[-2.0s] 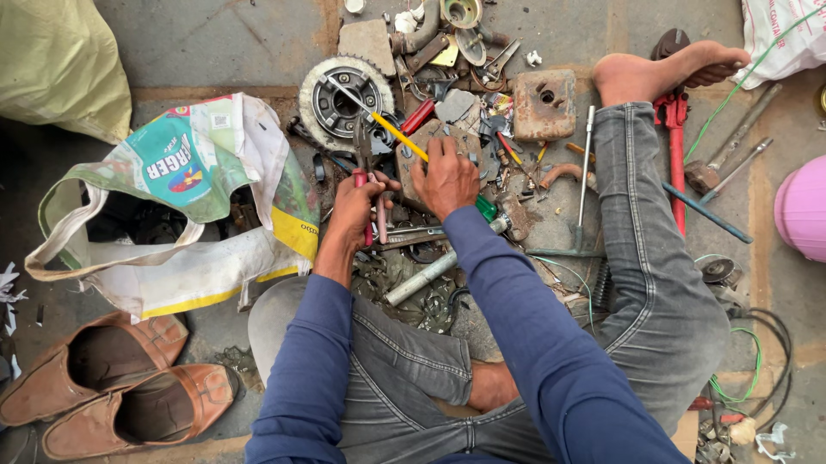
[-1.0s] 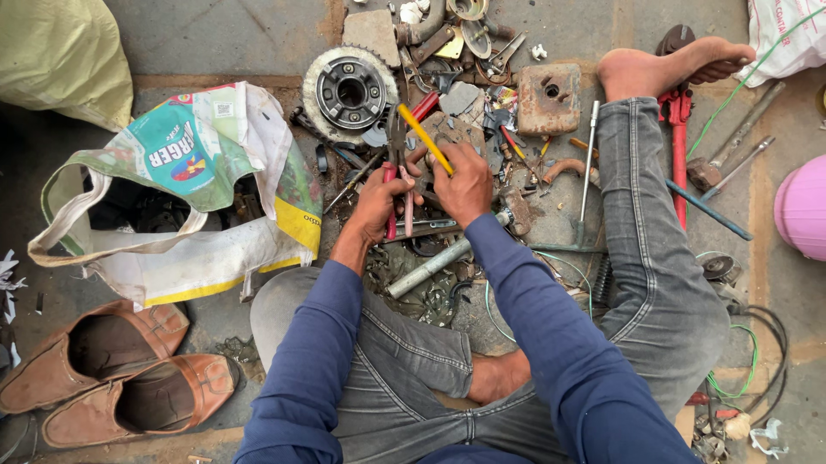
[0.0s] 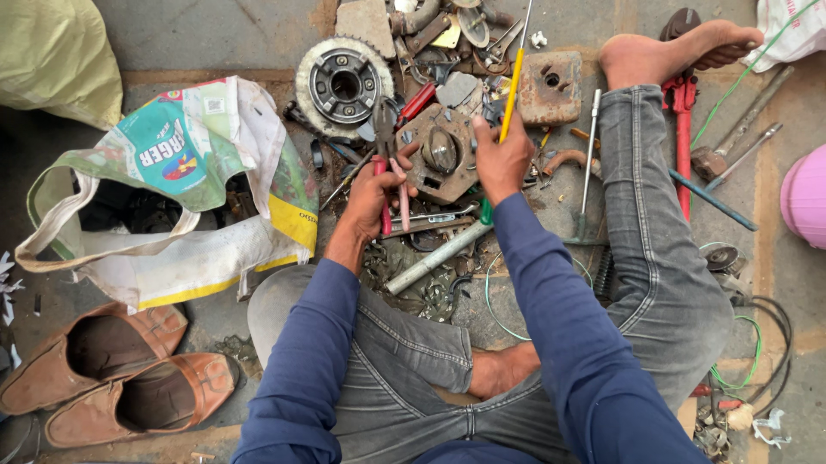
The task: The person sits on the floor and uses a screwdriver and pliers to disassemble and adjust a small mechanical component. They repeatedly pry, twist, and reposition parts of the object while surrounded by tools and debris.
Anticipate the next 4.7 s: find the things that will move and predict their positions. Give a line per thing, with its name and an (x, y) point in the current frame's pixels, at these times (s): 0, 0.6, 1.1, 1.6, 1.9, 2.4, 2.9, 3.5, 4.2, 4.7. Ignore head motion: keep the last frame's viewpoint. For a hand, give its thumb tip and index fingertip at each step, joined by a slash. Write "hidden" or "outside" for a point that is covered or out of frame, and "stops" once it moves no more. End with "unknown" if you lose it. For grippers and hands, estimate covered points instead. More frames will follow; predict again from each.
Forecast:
yellow screwdriver with green handle: (511, 101) (438, 125) (450, 121) (429, 131) (435, 128) (430, 128) (426, 130) (417, 136) (416, 142) (532, 189)
red-handled pliers: (388, 165) (388, 165) (394, 171) (399, 191) (400, 197) (400, 198) (400, 201) (399, 201) (397, 206) (381, 205)
left hand: (399, 177)/(407, 165) (397, 182)/(405, 166) (402, 188)/(416, 174) (402, 198)/(406, 198) (403, 201)/(403, 213) (401, 211)/(406, 211) (402, 217)/(402, 217) (395, 219)/(389, 217) (410, 220)/(399, 222) (398, 229)/(386, 225)
right hand: (475, 122)/(494, 115) (446, 176)/(441, 111) (438, 149)/(467, 142) (432, 155)/(438, 146) (434, 151)/(437, 146) (430, 151)/(434, 146) (428, 153)/(433, 146) (428, 155)/(432, 141) (429, 161)/(432, 144) (530, 234)/(523, 189)

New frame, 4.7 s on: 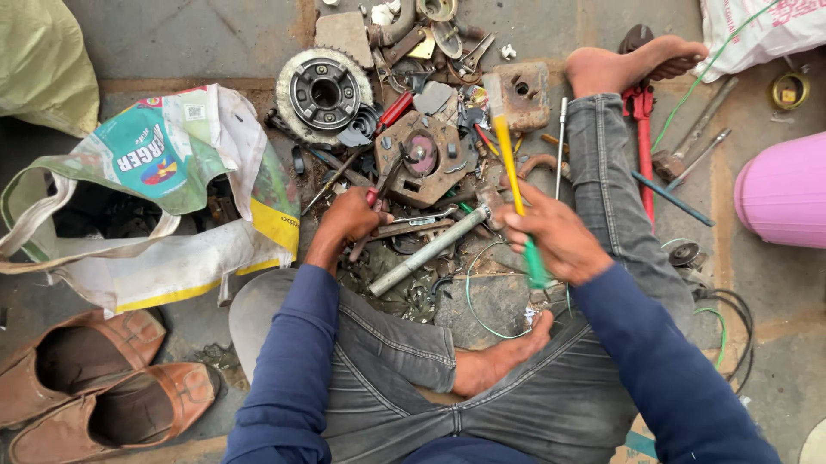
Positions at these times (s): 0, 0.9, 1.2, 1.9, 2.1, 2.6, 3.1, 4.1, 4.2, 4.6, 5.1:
yellow screwdriver with green handle: (511, 174) (493, 230) (499, 215) (492, 217) (493, 218) (495, 188) (498, 186) (497, 189) (494, 191) (501, 190) (510, 181)
red-handled pliers: (376, 197) (360, 205) (361, 205) (362, 206) (361, 208) (362, 204) (364, 201) (371, 201) (366, 205) (369, 201) (377, 198)
left hand: (392, 219)/(380, 216) (386, 226)/(357, 227) (385, 227)/(362, 224) (385, 230)/(362, 227) (383, 231)/(364, 229) (380, 228)/(361, 223) (382, 226)/(367, 223) (389, 221)/(371, 209) (386, 225)/(370, 215) (390, 224)/(371, 217) (399, 219)/(378, 208)
right hand: (511, 213)/(504, 176) (555, 275)/(550, 243) (556, 255)/(549, 225) (553, 260)/(539, 235) (548, 260)/(542, 231) (561, 220)/(564, 196) (558, 213)/(569, 186) (562, 215)/(561, 191) (567, 221)/(557, 189) (560, 211)/(557, 190) (561, 200)/(562, 183)

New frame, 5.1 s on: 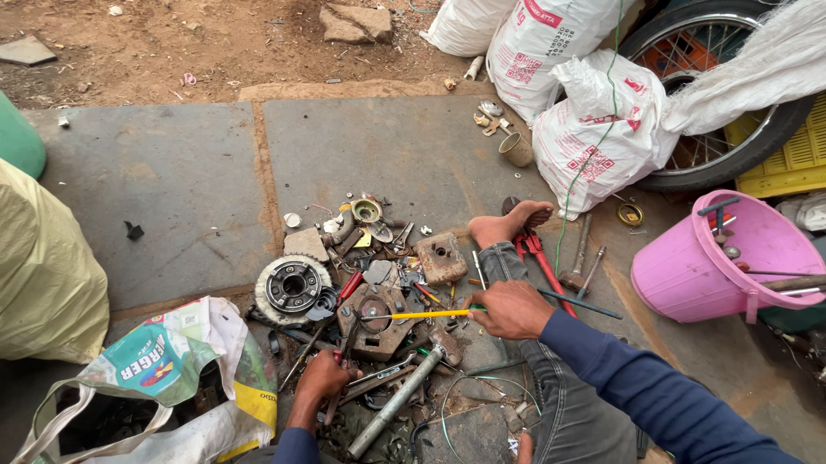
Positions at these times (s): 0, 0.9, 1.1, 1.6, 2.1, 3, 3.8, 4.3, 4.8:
left hand: (364, 372)/(345, 368) (366, 369)/(347, 364) (370, 367)/(346, 361) (369, 366)/(347, 360) (370, 366)/(351, 365) (370, 364)/(353, 364) (370, 363)/(354, 361) (368, 365)/(356, 368) (343, 354)/(343, 358)
right hand: (473, 317)/(473, 306) (487, 314)/(471, 294) (476, 316)/(479, 306) (470, 312)/(469, 303) (460, 313)/(461, 303) (448, 306)/(445, 300) (440, 309)/(429, 297) stops

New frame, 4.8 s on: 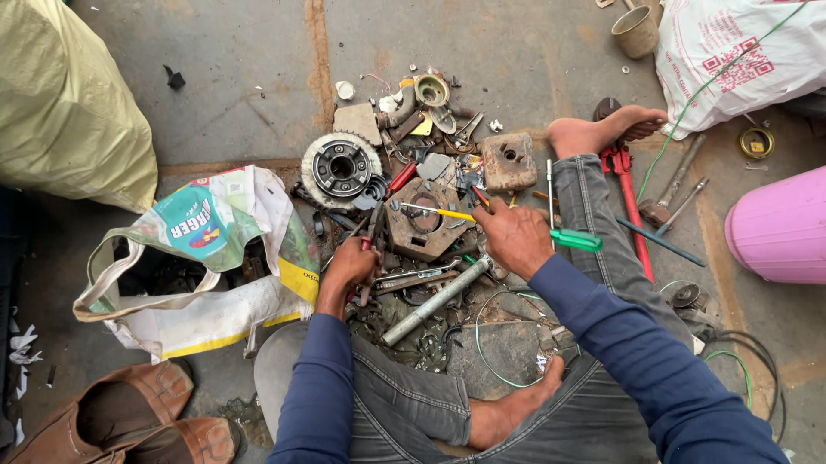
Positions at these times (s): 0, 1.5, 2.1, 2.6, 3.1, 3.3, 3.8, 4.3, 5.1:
yellow screwdriver with green handle: (490, 222) (466, 224) stops
round blue-grey metal cap: (423, 213) (423, 213) (423, 213) (423, 204) (431, 201) (434, 204) (434, 206) (439, 202) (462, 223)
right hand: (494, 229)/(481, 216) (401, 206)/(411, 203) (433, 157)/(443, 153) (409, 228)/(420, 177) (420, 207)/(417, 180) (437, 201)/(435, 181) (422, 231)/(421, 182) (428, 221)/(435, 183) (485, 208)/(453, 208)

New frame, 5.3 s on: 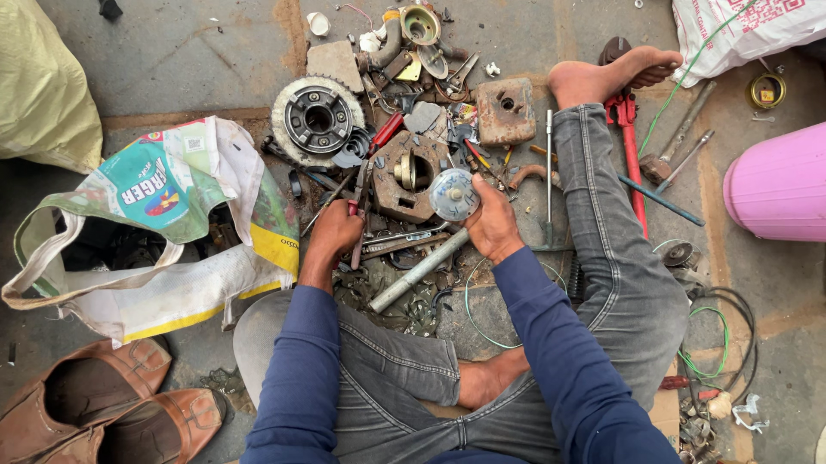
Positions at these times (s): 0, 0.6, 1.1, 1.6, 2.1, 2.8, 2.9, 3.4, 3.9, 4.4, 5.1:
round brass mechanical component: (407, 171) (407, 171) (407, 171) (413, 166) (416, 185) (416, 188) (416, 187) (422, 185) (446, 191) (449, 195) (436, 192)
round blue-grey metal cap: (454, 195) (395, 80) stops
left hand: (355, 219)/(351, 218) (353, 217)/(347, 217) (358, 218)/(349, 212) (368, 220)/(360, 201) (369, 212)/(355, 200) (366, 221)/(354, 212) stops
right hand: (480, 179)/(458, 179) (462, 104)/(449, 102) (436, 188)/(439, 173) (409, 195)/(417, 134) (410, 213)/(423, 155) (409, 215)/(424, 161) (408, 215)/(424, 161) (411, 212)/(432, 163) (471, 187)/(446, 169) (482, 188)/(448, 168) (433, 208)/(440, 169)

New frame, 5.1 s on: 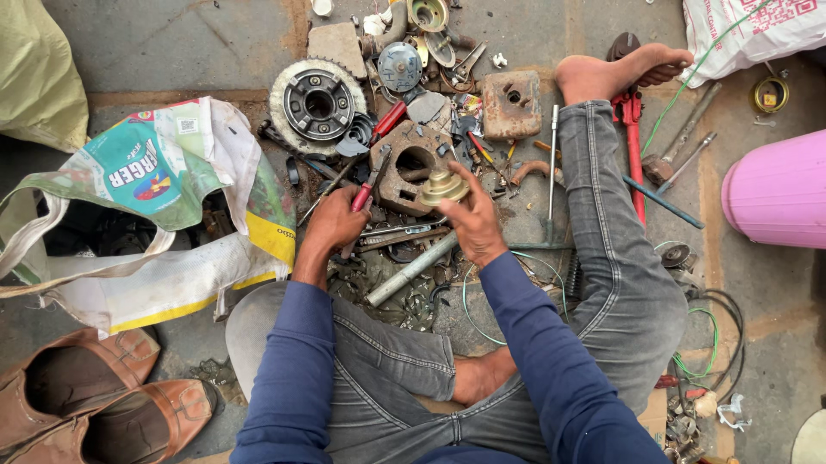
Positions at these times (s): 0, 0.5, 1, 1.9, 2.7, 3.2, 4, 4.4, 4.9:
red-handled pliers: (365, 195) (364, 195) (378, 200) (466, 252) (574, 273) (550, 296) (492, 309) (495, 320) (490, 321)
round brass mechanical component: (444, 187) (432, 187) (435, 188) (435, 188) (490, 202) (485, 229) (431, 245) (440, 265) (439, 267)
left hand: (363, 214)/(363, 202) (363, 214)/(360, 202) (388, 209)/(387, 207) (428, 229)/(434, 222) (531, 236)/(499, 187) (522, 255)/(504, 212) (461, 279)/(441, 238) (461, 304)/(448, 256) (452, 304)/(449, 260)
right hand: (442, 203)/(449, 163) (417, 210)/(450, 168) (436, 225)/(459, 203) (450, 283)/(431, 263) (570, 306)/(550, 282) (549, 325)/(534, 321) (500, 349)/(486, 326) (505, 355)/(502, 351) (504, 355)/(491, 343)

